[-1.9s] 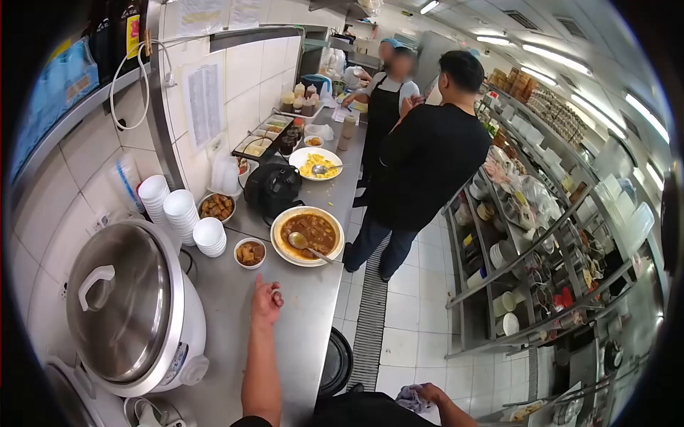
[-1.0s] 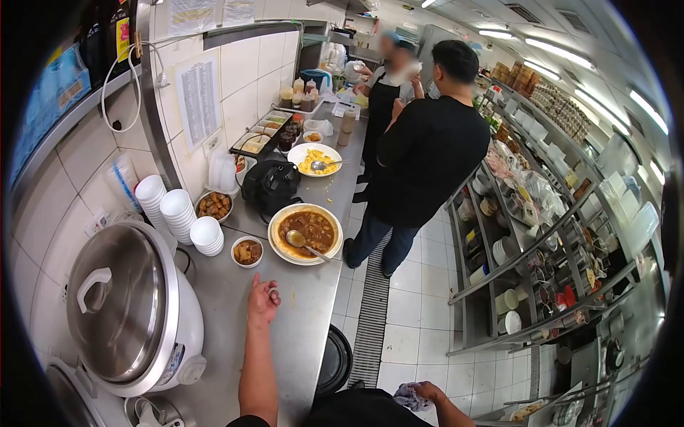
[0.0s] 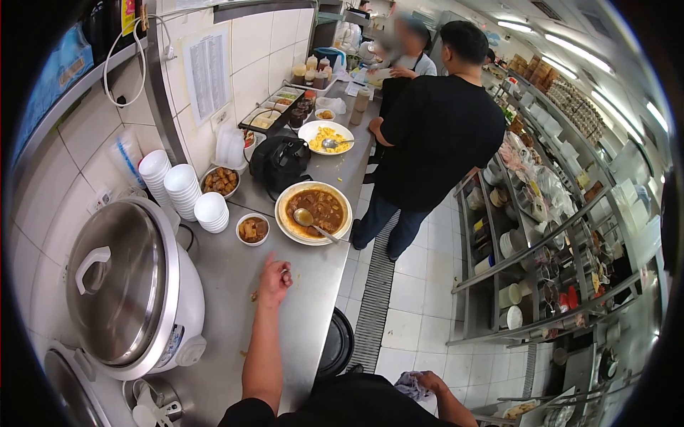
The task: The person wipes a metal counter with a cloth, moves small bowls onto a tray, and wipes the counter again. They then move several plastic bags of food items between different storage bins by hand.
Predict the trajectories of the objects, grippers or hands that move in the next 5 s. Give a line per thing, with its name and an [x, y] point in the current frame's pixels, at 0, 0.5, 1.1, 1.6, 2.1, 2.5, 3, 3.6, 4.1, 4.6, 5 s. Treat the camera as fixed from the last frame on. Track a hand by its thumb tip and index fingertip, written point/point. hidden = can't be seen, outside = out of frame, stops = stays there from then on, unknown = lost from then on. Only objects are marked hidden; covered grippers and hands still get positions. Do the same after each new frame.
light purple cloth: [411, 386] [412, 385] [417, 390] [418, 386] [411, 390] [414, 378] [408, 373] [408, 386] [392, 411] outside outside
left hand: [284, 263]/[275, 251] [324, 236]/[315, 223] [363, 295]/[370, 291] [368, 359]/[372, 358] [362, 354]/[365, 354] [360, 352]/[364, 353] [414, 366]/[413, 369] [409, 395]/[405, 395] [399, 413]/[391, 410] outside outside
right hand: [416, 377]/[412, 376] [418, 373]/[417, 376] [420, 378]/[416, 378] [419, 377]/[417, 377] [413, 381]/[409, 379] [413, 369]/[413, 373] [414, 365]/[408, 366] [423, 398]/[426, 383] [394, 417]/[394, 416] outside outside

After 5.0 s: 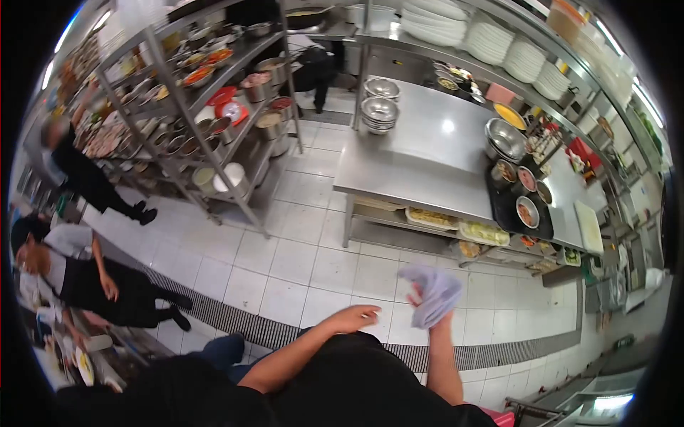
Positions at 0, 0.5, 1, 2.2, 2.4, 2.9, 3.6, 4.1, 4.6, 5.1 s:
light purple cloth: [432, 294] [421, 177] [357, 161] [418, 141] [393, 161] [399, 175] [331, 172] [275, 182] [218, 203] [197, 214]
left hand: [375, 321]/[379, 311] [298, 274]/[300, 275] [285, 229]/[286, 233] [336, 163]/[326, 163] [335, 162]/[323, 164] [326, 296]/[318, 302] [278, 273]/[283, 276] [235, 268]/[239, 270] [195, 261]/[199, 265] [175, 272]/[178, 274]
right hand: [454, 286]/[435, 274] [431, 175]/[444, 167] [347, 171]/[355, 158] [408, 142]/[412, 134] [386, 168]/[386, 158] [396, 171]/[396, 165] [324, 176]/[327, 170] [264, 182]/[269, 181] [208, 207]/[211, 203] [187, 217]/[192, 213]

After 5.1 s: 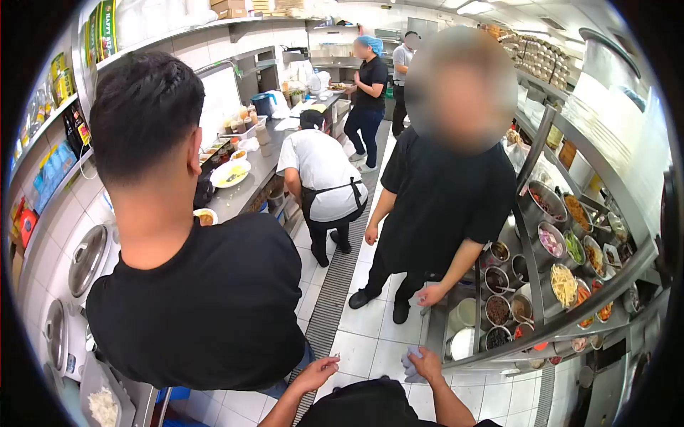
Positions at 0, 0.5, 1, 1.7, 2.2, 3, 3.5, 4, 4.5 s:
light purple cloth: [415, 365] [419, 355] [430, 366] [427, 361] [425, 359] [399, 356] [405, 415] outside outside
left hand: [337, 367]/[338, 361] [353, 340]/[352, 337] [359, 333]/[358, 331] [357, 339]/[356, 335] [358, 335]/[358, 333] [398, 346]/[396, 348] outside outside outside
right hand: [410, 355]/[417, 353] [416, 338]/[423, 335] [428, 355]/[433, 349] [430, 351]/[427, 345] [429, 350]/[427, 345] [427, 353]/[426, 351] [435, 417]/[417, 410] outside outside

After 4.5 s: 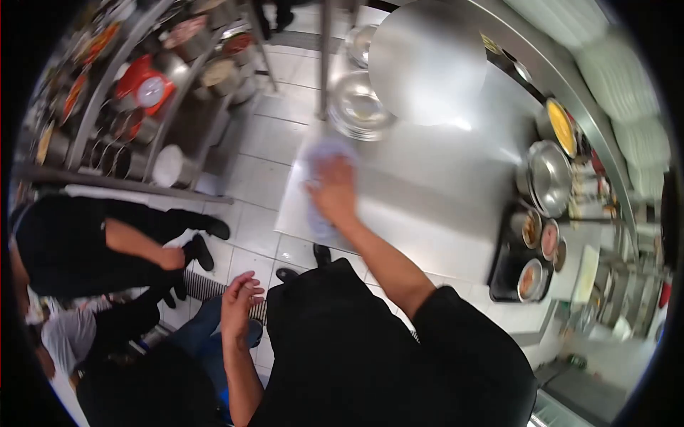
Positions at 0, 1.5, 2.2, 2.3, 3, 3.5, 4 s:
light purple cloth: [329, 184] [564, 245] [539, 243] [538, 263] [545, 269] stops
left hand: [250, 284]/[253, 275] [461, 331]/[455, 330] [518, 307]/[510, 301] [518, 307]/[511, 300] [474, 366]/[471, 366] [512, 302]/[512, 295] [513, 300]/[513, 294]
right hand: [310, 185]/[323, 161] [576, 252]/[583, 257] [572, 257]/[571, 255] [571, 266]/[568, 265] [585, 185]/[582, 178] [575, 267]/[578, 260] [572, 268]/[570, 269]

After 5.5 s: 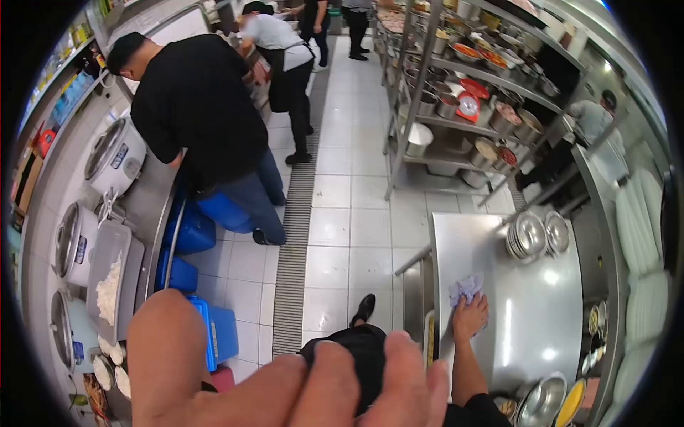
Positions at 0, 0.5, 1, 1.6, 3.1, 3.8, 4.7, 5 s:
light purple cloth: [466, 289] [462, 252] [457, 220] [510, 97] [394, 158] [351, 84] [370, 77] [368, 69]
left hand: [407, 401]/[425, 373] [478, 148]/[476, 137] [330, 193]/[327, 190] [336, 148]/[333, 151] [297, 124]/[296, 129] [302, 87]/[303, 89] [309, 41]/[309, 44] [305, 59]/[304, 63]
right hand: [464, 300]/[480, 294] [453, 220]/[459, 210] [466, 189]/[463, 188] [513, 84]/[519, 85] [382, 131]/[383, 135] [346, 58]/[351, 62] [360, 54]/[366, 59] [358, 51]/[360, 54]

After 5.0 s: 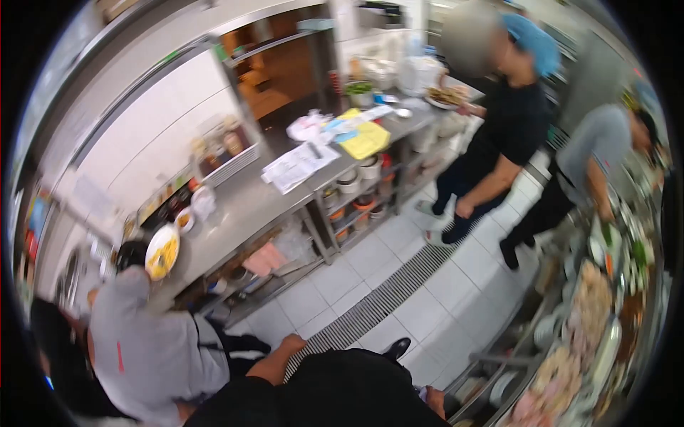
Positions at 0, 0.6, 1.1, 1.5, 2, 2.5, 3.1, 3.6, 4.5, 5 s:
light purple cloth: [423, 396] [464, 285] [450, 340] [466, 268] [474, 304] [457, 290] [435, 334] [409, 352] [270, 359] [284, 391]
left hand: [307, 343]/[302, 346] [282, 303]/[282, 304] [289, 268]/[291, 270] [337, 310]/[337, 312] [359, 343]/[359, 347] [356, 366]/[356, 367] outside outside outside outside
right hand: [425, 388]/[427, 388] [465, 272]/[465, 279] [449, 322]/[450, 329] [461, 255]/[463, 260] [466, 294]/[463, 295] [444, 282]/[444, 287] [423, 327]/[427, 327] [391, 349]/[394, 348] [256, 364]/[262, 348] [267, 390]/[275, 376]

